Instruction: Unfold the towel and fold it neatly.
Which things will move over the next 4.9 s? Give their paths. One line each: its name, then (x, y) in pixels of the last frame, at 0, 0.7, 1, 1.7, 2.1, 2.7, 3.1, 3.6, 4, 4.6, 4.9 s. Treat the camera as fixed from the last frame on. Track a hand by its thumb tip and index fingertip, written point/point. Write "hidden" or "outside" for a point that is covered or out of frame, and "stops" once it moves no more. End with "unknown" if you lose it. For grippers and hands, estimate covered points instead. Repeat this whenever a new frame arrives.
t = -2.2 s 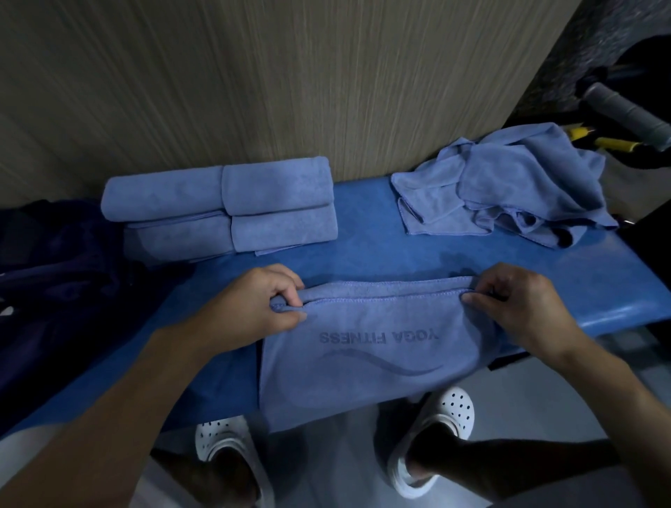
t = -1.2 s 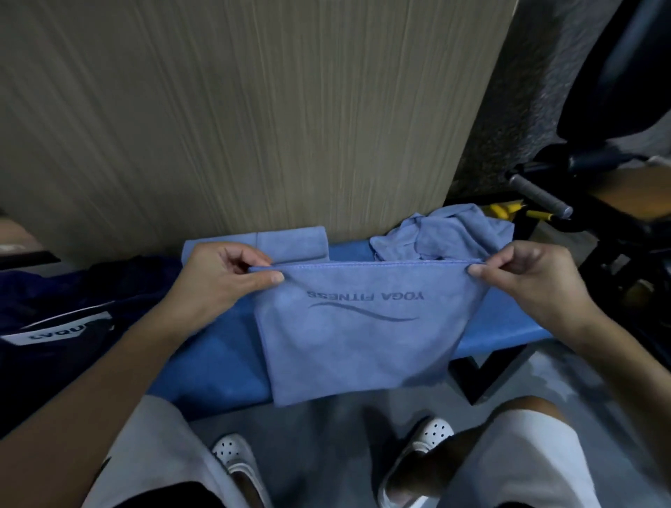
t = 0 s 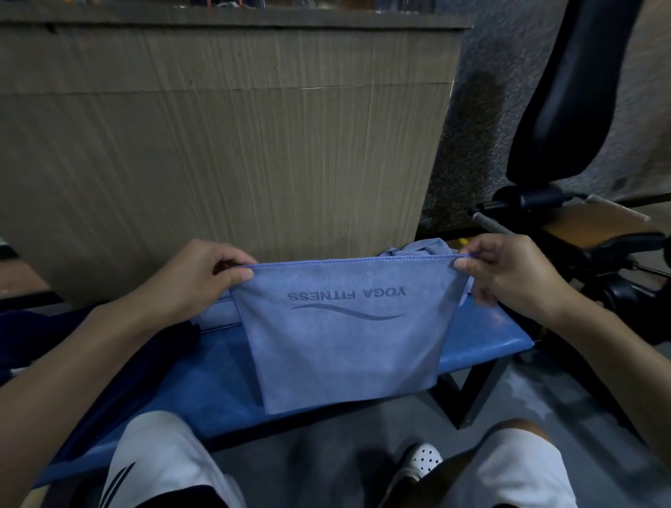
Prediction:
blue towel with YOGA FITNESS print: (351, 333) (344, 292) (347, 265) (342, 362) (342, 351) stops
left hand: (249, 273)/(261, 270) (258, 229)/(257, 230) (254, 246)/(254, 247) (259, 377)/(258, 380) (275, 325)/(273, 326) (278, 320)/(278, 323) (280, 323)/(279, 322) (278, 342)/(270, 332) (277, 339)/(275, 335) (320, 351)/(318, 326) (330, 342)/(326, 316)
right hand: (456, 260)/(461, 267) (443, 232)/(444, 236) (442, 244)/(442, 247) (433, 374)/(435, 380) (409, 323)/(409, 329) (400, 317)/(401, 323) (396, 315)/(403, 323) (400, 339)/(406, 324) (405, 333)/(410, 325) (357, 349)/(360, 333) (370, 339)/(376, 319)

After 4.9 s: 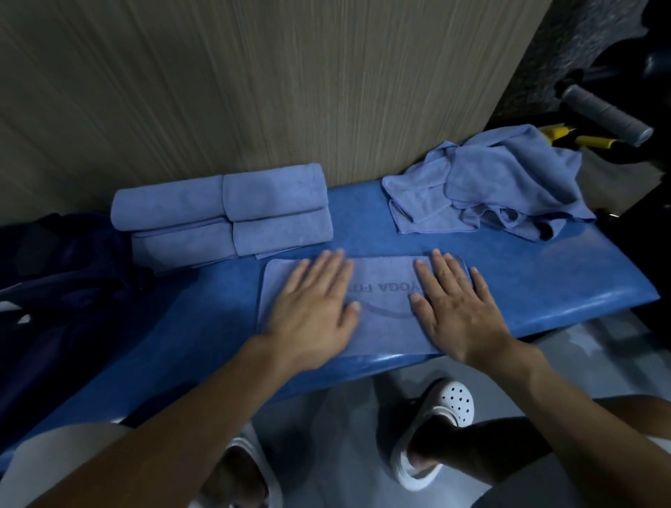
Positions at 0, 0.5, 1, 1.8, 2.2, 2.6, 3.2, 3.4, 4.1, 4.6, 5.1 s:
blue towel with YOGA FITNESS print: (372, 306) (367, 310) (363, 317) (356, 332) (355, 333) (357, 330) stops
left hand: (354, 300)/(346, 255) (329, 304)/(326, 263) (327, 316)/(315, 271) (338, 339)/(342, 316) (326, 297)/(303, 260) (320, 291)/(307, 261) (326, 289)/(313, 278) (322, 284)/(312, 264) (321, 285)/(327, 272) (310, 306)/(325, 297) (327, 302)/(322, 292)
right hand: (417, 294)/(421, 258) (405, 302)/(413, 275) (414, 312)/(437, 305) (376, 323)/(374, 282) (375, 294)/(377, 259) (369, 290)/(384, 256) (384, 286)/(391, 281) (386, 282)/(390, 276) (396, 280)/(392, 272) (402, 303)/(390, 290) (391, 301)/(392, 272)

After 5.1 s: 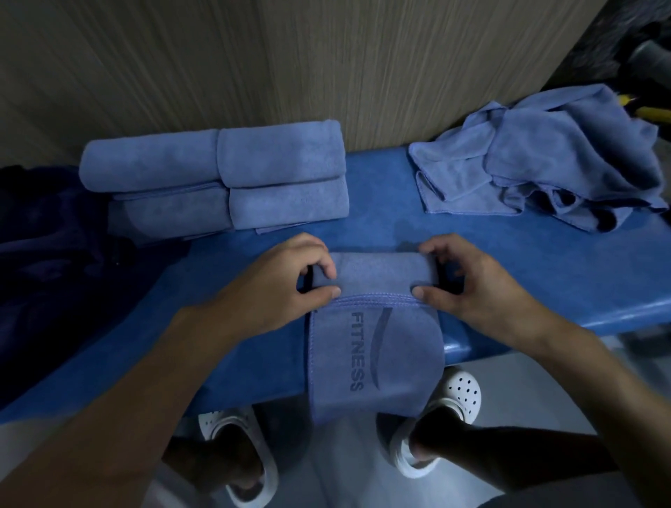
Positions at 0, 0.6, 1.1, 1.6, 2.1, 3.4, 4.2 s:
blue towel with YOGA FITNESS print: (375, 325) (376, 308) (374, 326) (375, 316) (371, 285) (218, 266) (185, 254)
left hand: (338, 290)/(333, 279) (328, 263)/(331, 227) (355, 295)/(330, 286) (352, 315)/(348, 274) (354, 288)/(341, 263) (223, 316)/(219, 275) (190, 287)/(187, 248)
right hand: (413, 294)/(417, 259) (410, 267)/(427, 247) (412, 288)/(439, 291) (409, 311)/(402, 260) (400, 302)/(409, 259) (243, 283)/(280, 247) (219, 259)/(247, 227)

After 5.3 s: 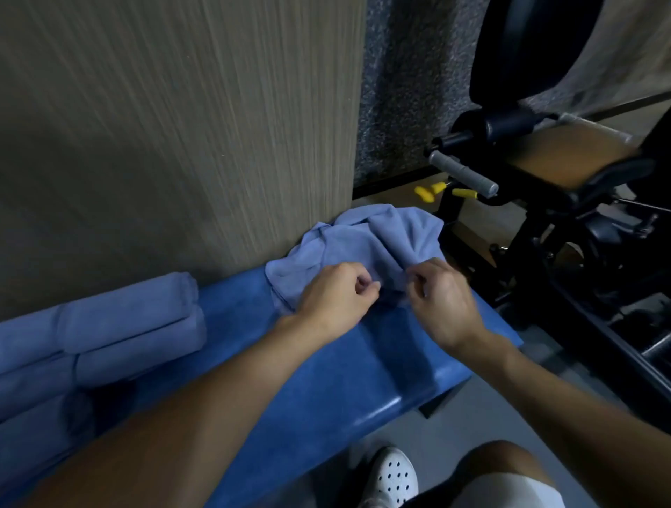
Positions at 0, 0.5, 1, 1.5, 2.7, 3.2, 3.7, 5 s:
plain blue towel: (377, 249) (361, 302) (290, 358) (281, 366) (164, 482) outside outside outside
left hand: (376, 282)/(365, 293) (320, 331)/(320, 333) (219, 357)/(216, 360) (215, 400)/(206, 378) outside (132, 333)/(119, 239) outside outside
right hand: (416, 281)/(411, 291) (389, 344)/(372, 346) (336, 316)/(340, 287) (339, 334)/(341, 342) (353, 262)/(338, 202) (158, 317)/(153, 340) (332, 283)/(308, 208) (317, 232)/(302, 179)

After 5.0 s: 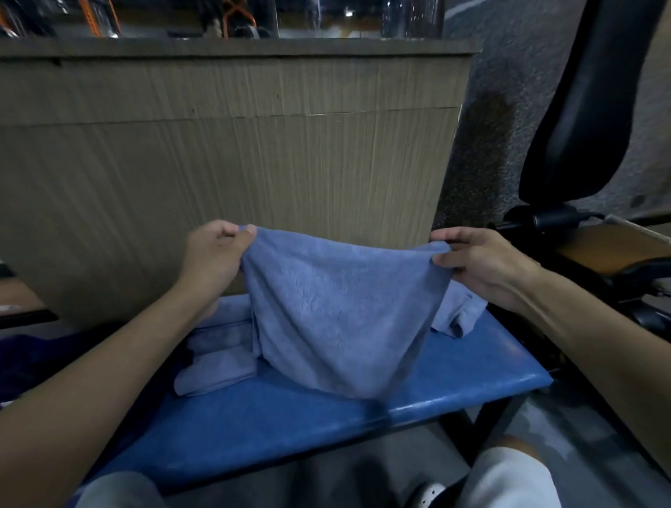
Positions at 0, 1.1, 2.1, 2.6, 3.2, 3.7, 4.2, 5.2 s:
plain blue towel: (344, 312) (362, 303) (370, 376) (365, 400) (357, 391) (350, 401) stops
left hand: (252, 224)/(250, 239) (258, 234)/(253, 235) (290, 373)/(291, 383) (309, 402)/(313, 397) (326, 370)/(325, 365) (309, 377)/(303, 373) (313, 369)/(310, 371) (314, 372)/(307, 373)
right hand: (431, 259)/(427, 239) (453, 234)/(461, 242) (463, 383)/(462, 389) (446, 407)/(443, 416) (398, 375)/(395, 358) (394, 361)/(392, 340) (422, 360)/(422, 361) (407, 360)/(413, 361)

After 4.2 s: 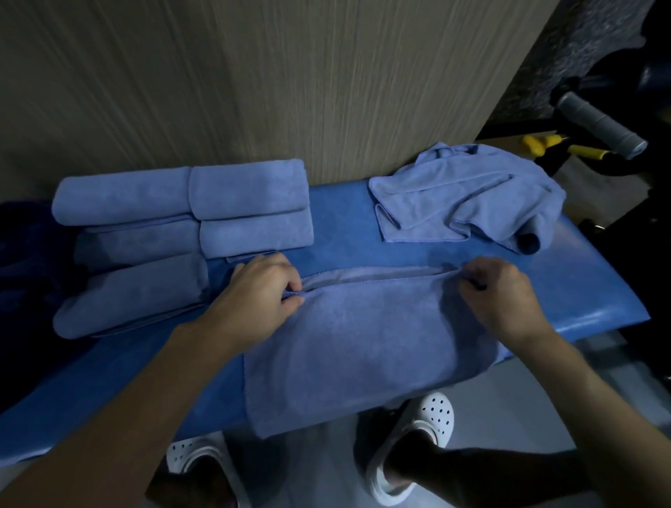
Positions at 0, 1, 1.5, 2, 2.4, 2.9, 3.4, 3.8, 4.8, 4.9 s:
plain blue towel: (367, 344) (365, 344) (370, 342) (424, 356) (514, 399) (518, 420) (600, 486) (590, 395) hidden hidden
left hand: (300, 294)/(296, 297) (302, 300)/(290, 303) (289, 304)/(282, 308) (267, 293)/(253, 308) (177, 181)/(131, 236) unknown
right hand: (468, 285)/(468, 287) (448, 286)/(462, 292) (480, 278)/(483, 284) (615, 252)/(611, 264) outside outside unknown

